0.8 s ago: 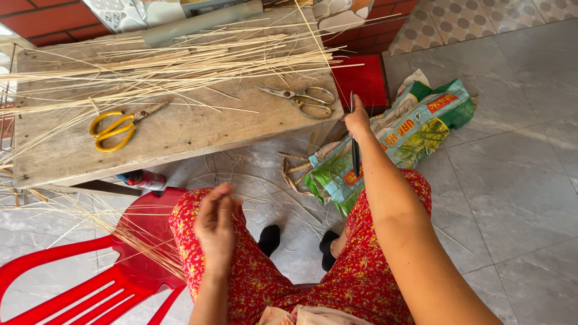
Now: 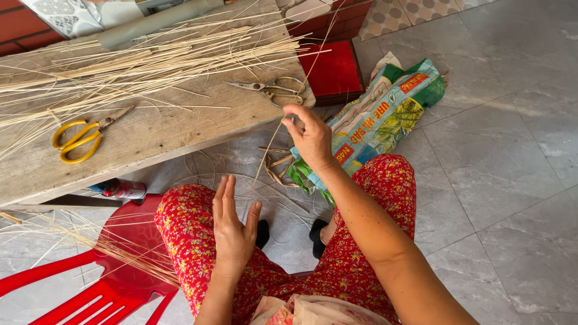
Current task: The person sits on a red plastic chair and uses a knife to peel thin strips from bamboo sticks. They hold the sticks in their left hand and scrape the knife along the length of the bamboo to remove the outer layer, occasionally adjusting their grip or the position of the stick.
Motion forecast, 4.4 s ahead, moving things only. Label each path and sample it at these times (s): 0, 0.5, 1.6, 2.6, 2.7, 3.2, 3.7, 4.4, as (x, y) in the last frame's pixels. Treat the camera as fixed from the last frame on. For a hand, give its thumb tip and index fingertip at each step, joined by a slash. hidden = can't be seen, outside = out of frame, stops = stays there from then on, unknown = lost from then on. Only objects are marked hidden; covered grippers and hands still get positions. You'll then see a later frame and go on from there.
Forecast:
black-handled knife: (322, 142) (310, 159) (279, 231) (292, 200) (297, 196) (289, 210) (280, 216) (281, 219)
long thin bamboo strip: (303, 86) (293, 132) (265, 132) (281, 164) (283, 164) (287, 159) (289, 144) (272, 171)
left hand: (254, 205)/(238, 182) (213, 265)/(220, 250) (233, 214)/(229, 189) (199, 274)/(207, 260) (197, 280)/(204, 265) (215, 258)/(224, 244) (221, 249)/(228, 237) (236, 233)/(242, 223)
right hand: (283, 120)/(287, 108) (300, 129)/(299, 122) (269, 220)/(255, 190) (282, 189)/(271, 167) (286, 185)/(276, 164) (277, 198)/(266, 176) (267, 203)/(255, 185) (266, 208)/(255, 189)

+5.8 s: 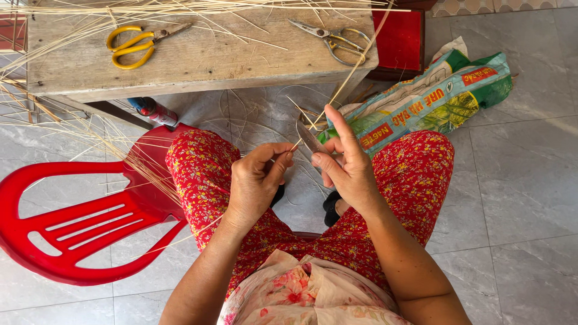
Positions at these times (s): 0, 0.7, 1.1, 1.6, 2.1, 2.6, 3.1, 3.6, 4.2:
black-handled knife: (330, 164) (418, 141) (349, 170) (345, 153) (332, 163) (352, 152) (345, 151) (375, 138) (382, 137)
long thin bamboo strip: (312, 127) (299, 123) (298, 121) (307, 129) (345, 102) (380, 94) (350, 97) (313, 132) (286, 122)
left hand: (291, 156)/(291, 146) (272, 156)/(276, 149) (267, 161)/(271, 152) (229, 193)/(235, 185) (236, 184)/(235, 162) (248, 176)/(256, 170) (265, 172)/(269, 161) (246, 180)/(254, 176) (236, 176)/(245, 172)
right hand: (314, 157)/(329, 111) (467, 97)/(485, 68) (349, 138)/(341, 113) (339, 130)/(327, 107) (321, 139)/(306, 120) (347, 126)/(333, 107) (338, 125)/(324, 108) (376, 108)/(363, 91) (384, 109)/(376, 83)

